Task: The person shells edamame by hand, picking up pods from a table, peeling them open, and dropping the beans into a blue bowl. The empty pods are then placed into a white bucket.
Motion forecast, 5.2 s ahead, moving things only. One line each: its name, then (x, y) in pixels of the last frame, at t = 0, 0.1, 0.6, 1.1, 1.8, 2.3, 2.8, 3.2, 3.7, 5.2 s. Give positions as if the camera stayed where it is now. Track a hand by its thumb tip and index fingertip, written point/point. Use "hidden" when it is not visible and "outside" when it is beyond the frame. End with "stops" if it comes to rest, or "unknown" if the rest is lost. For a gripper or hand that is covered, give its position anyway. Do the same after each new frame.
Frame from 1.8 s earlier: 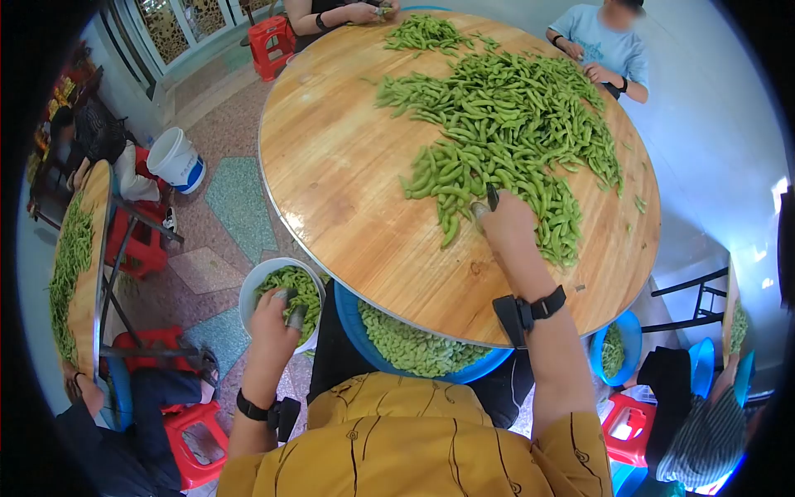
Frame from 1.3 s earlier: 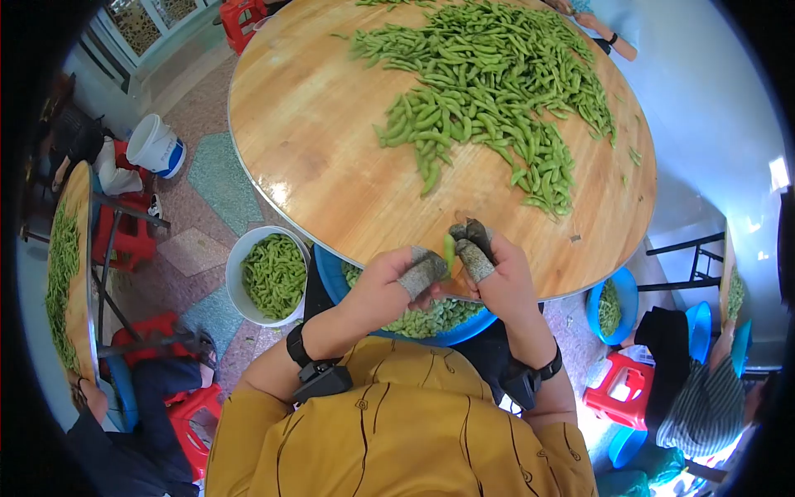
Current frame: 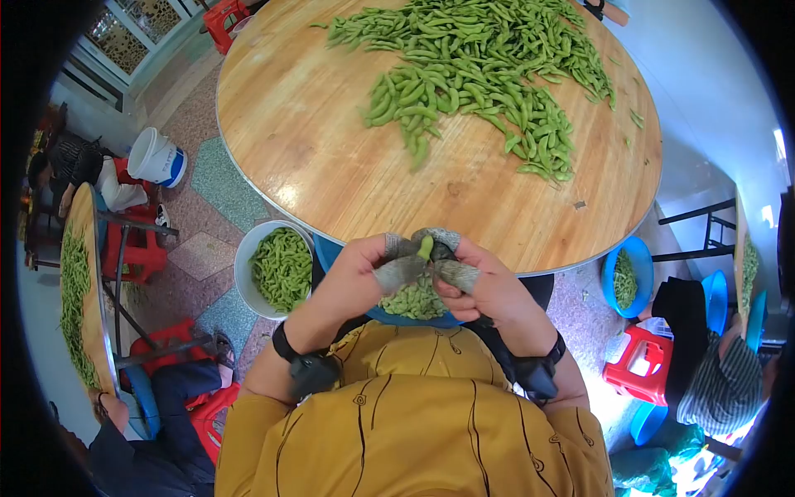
small black knife: (442, 252) (440, 256) (441, 255) (441, 259) (444, 265) (427, 278) (432, 136) (448, 158) (431, 217) (429, 275)
green edamame pod: (425, 248) (424, 253) (422, 243) (421, 264) (419, 272) (346, 247) hidden hidden hidden hidden
green edamame pod: hidden hidden hidden hidden hidden hidden (414, 160) (431, 188) (403, 241) (407, 267)
left hand: (412, 258)/(413, 249) (409, 268)/(417, 267) (413, 263)/(414, 270) (407, 284)/(412, 274) (414, 299)/(410, 290) (332, 261)/(340, 259) (255, 280)/(253, 274) (253, 268)/(254, 252) (358, 260)/(370, 251) (399, 283)/(403, 263)
right hand: (443, 274)/(419, 246) (445, 275)/(422, 247) (440, 272)/(422, 243) (435, 278)/(438, 257) (431, 285)/(434, 274) (413, 287)/(411, 271) (421, 147)/(437, 142) (429, 180)/(443, 178) (410, 234)/(406, 220) (425, 296)/(405, 270)

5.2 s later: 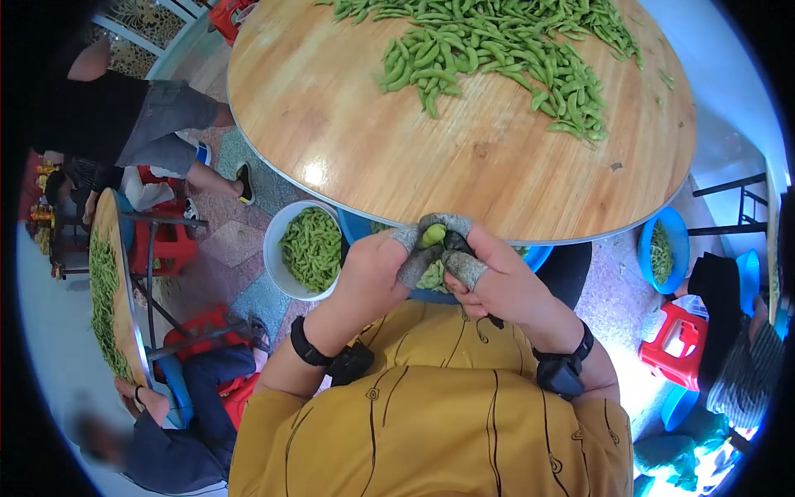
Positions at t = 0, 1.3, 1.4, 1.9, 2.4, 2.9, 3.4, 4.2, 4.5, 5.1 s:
small black knife: (456, 242) (429, 263) (433, 263) (422, 267) (423, 258) (450, 122) (490, 215) (466, 258) stops
green edamame pod: (432, 235) (409, 256) (410, 263) (406, 273) (309, 246) hidden hidden hidden hidden hidden
green edamame pod: (431, 106) (431, 106) (431, 106) (431, 106) (431, 106) (431, 117) (438, 207) (449, 254) (449, 260) (441, 250)
left hand: (424, 253)/(427, 231) (407, 284)/(408, 285) (403, 285)/(409, 289) (398, 289)/(406, 295) (307, 265)/(307, 250) (327, 231)/(327, 214) (427, 222)/(437, 223) (432, 276)/(442, 277) (424, 263)/(443, 270) (437, 268)/(444, 262)
right hand: (452, 266)/(430, 238) (428, 278)/(431, 259) (425, 277)/(436, 260) (420, 286)/(427, 266) (418, 265)/(417, 240) (436, 134)/(451, 120) (473, 231)/(465, 190) (467, 270)/(447, 252) (461, 277)/(441, 262) (456, 275)/(438, 245)

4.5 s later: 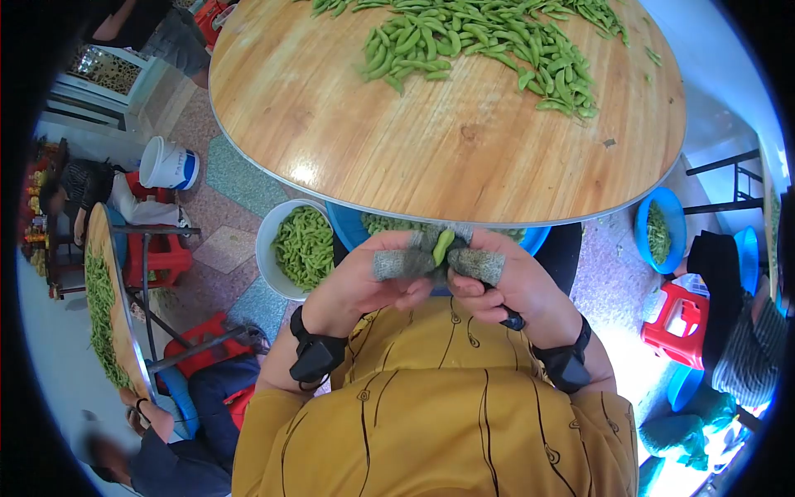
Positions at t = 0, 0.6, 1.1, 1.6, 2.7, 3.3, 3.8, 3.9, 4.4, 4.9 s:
small black knife: (458, 246) (454, 244) (459, 225) (461, 230) (448, 223) (464, 212) (479, 200) (480, 204) (478, 213) (475, 197)
green edamame pod: (442, 246) (433, 236) (435, 247) (430, 254) (417, 229) (430, 203) (444, 202) (445, 207) (437, 209) (440, 190)
left hand: (415, 250)/(436, 257) (429, 256)/(437, 249) (415, 243)/(429, 266) (438, 273)/(431, 280) (418, 233)/(424, 250) (430, 216)/(435, 228) (427, 229)/(444, 214) (432, 238)/(447, 225) (424, 229)/(430, 239) (427, 231)/(425, 214)
right hand: (456, 264)/(433, 248) (451, 262)/(429, 231) (443, 241)/(435, 240) (439, 246)/(438, 250) (418, 246)/(423, 231) (442, 228)/(448, 200) (457, 212)/(463, 191) (453, 215)/(461, 192) (447, 225)/(451, 213) (452, 205)/(448, 207)

